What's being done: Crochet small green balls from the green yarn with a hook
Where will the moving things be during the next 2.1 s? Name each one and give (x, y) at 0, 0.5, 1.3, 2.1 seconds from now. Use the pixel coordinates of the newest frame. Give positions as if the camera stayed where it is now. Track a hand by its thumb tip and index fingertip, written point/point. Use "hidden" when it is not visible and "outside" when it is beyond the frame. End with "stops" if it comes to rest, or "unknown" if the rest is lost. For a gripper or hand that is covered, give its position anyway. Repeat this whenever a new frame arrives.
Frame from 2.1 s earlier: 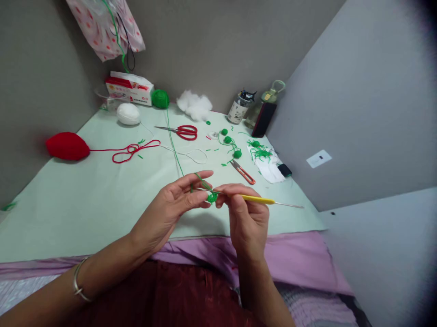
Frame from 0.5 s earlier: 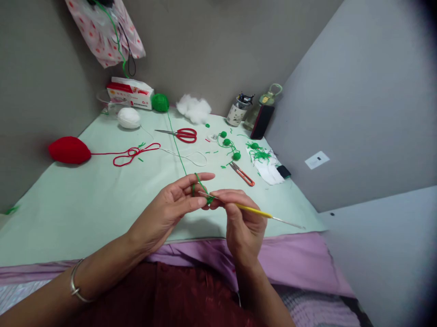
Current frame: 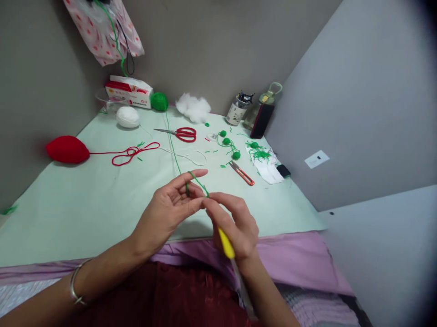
yellow-handled crochet hook: (226, 243) (250, 204) (255, 202) (249, 208)
left hand: (210, 197)/(207, 172) (211, 196)/(211, 174) (213, 200)/(215, 177) (211, 198)/(213, 179)
right hand: (211, 213)/(199, 202) (225, 196)/(215, 192) (230, 196)/(221, 194) (225, 199)/(215, 197)

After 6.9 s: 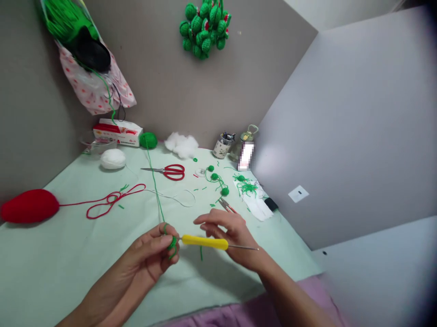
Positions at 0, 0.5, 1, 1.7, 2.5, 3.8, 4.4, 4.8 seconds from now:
yellow-handled crochet hook: (205, 242) (233, 290) (244, 273) outside (241, 271) (227, 323) (228, 299) (234, 276)
small green crochet piece: (172, 243) (194, 279) (201, 274) (193, 270) (183, 261) (184, 267) (188, 271) (187, 270)
left hand: (177, 238)/(175, 235) (197, 268)/(199, 246) (204, 267)/(209, 244) (191, 262)/(193, 233) (186, 258)/(191, 236) (186, 265)/(188, 232) (190, 267)/(192, 239) (189, 264)/(193, 239)
right hand: (203, 223)/(196, 222) (206, 279)/(199, 273) (220, 269)/(211, 268) (193, 284)/(177, 280) (213, 261)/(202, 262) (197, 283)/(183, 279) (197, 275)/(184, 273) (209, 265)/(200, 268)

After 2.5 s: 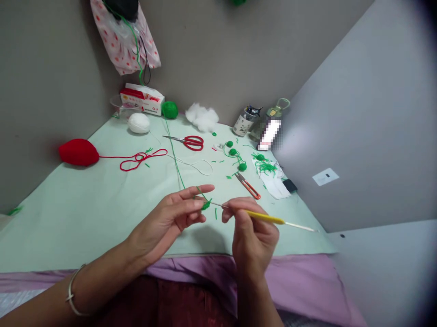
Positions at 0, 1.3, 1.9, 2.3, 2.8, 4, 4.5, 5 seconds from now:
yellow-handled crochet hook: (263, 217) (247, 251) (247, 236) (256, 219) (256, 208) (234, 254) (217, 258) (245, 220)
small green crochet piece: (206, 205) (207, 210) (211, 213) (210, 212) (212, 213) (200, 211) (206, 210) (208, 215)
left hand: (209, 202)/(213, 189) (210, 208)/(211, 184) (213, 209)/(214, 191) (212, 206)/(215, 191) (213, 209)/(214, 192) (202, 211)/(207, 191) (209, 209)/(209, 187) (211, 214)/(215, 194)
right hand: (235, 208)/(225, 205) (219, 223)/(208, 215) (218, 218)/(208, 210) (231, 210)/(223, 209) (239, 206)/(230, 208) (213, 226)/(201, 223) (210, 222)/(202, 214) (225, 213)/(217, 213)

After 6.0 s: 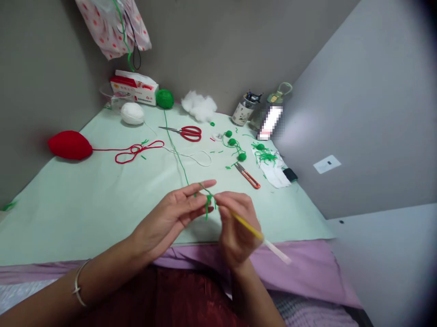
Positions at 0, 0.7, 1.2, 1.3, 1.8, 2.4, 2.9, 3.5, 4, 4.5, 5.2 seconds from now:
yellow-handled crochet hook: (247, 225) (252, 205) (254, 207) (230, 239) (256, 202) (266, 218) (261, 243) (274, 222) (262, 217) (252, 200) (261, 203)
left hand: (210, 195)/(212, 179) (214, 198)/(213, 179) (216, 199)/(215, 176) (216, 198)/(216, 177) (217, 203)/(218, 181) (213, 202)/(215, 182) (211, 200)/(212, 182) (214, 197)/(216, 180) (214, 196)/(217, 183) (213, 200)/(213, 182) (210, 198)/(213, 183)
right hand: (224, 205)/(217, 199) (227, 196)/(221, 194) (226, 200)/(217, 197) (217, 206)/(211, 198) (232, 195)/(223, 195) (237, 208)/(226, 205) (230, 220)/(218, 215) (244, 209)/(233, 207) (232, 204)/(224, 199) (233, 196)/(225, 195) (238, 200)/(226, 201)

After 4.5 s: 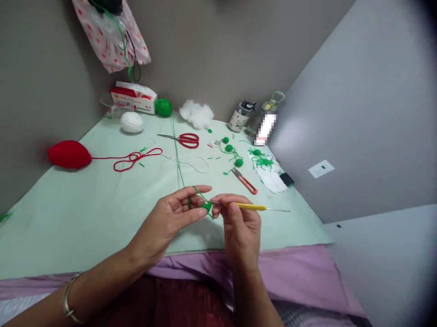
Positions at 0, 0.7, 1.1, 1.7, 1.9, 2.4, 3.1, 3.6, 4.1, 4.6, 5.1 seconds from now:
yellow-handled crochet hook: (247, 206) (256, 210) (250, 241) (237, 238) (258, 218) (251, 205) (235, 247) (226, 247) (252, 206) (236, 252) (249, 225)
small green crochet piece: (208, 208) (206, 209) (204, 207) (207, 204) (203, 199) (209, 208) (205, 213) (206, 205) (210, 207) (206, 209) (211, 211)
right hand: (229, 202)/(221, 202) (234, 207)/(223, 208) (218, 221)/(207, 214) (214, 216)/(206, 207) (228, 209)/(220, 204) (234, 203)/(225, 203) (218, 218)/(207, 211) (217, 215)/(207, 209) (234, 203)/(223, 202) (214, 223)/(204, 213) (219, 213)/(210, 207)

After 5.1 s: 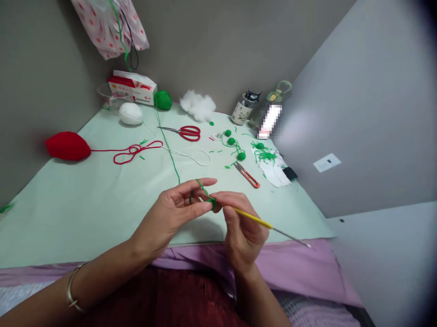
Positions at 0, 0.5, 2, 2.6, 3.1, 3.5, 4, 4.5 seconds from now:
yellow-handled crochet hook: (253, 218) (252, 209) (260, 204) (222, 251) (239, 237) (253, 214) (267, 216) (262, 214)
right hand: (221, 207)/(212, 200) (230, 200)/(220, 198) (241, 199)/(230, 200) (214, 218)/(204, 208) (219, 211)/(210, 201) (230, 203)/(221, 200) (238, 209)/(225, 206) (235, 206)/(224, 203)

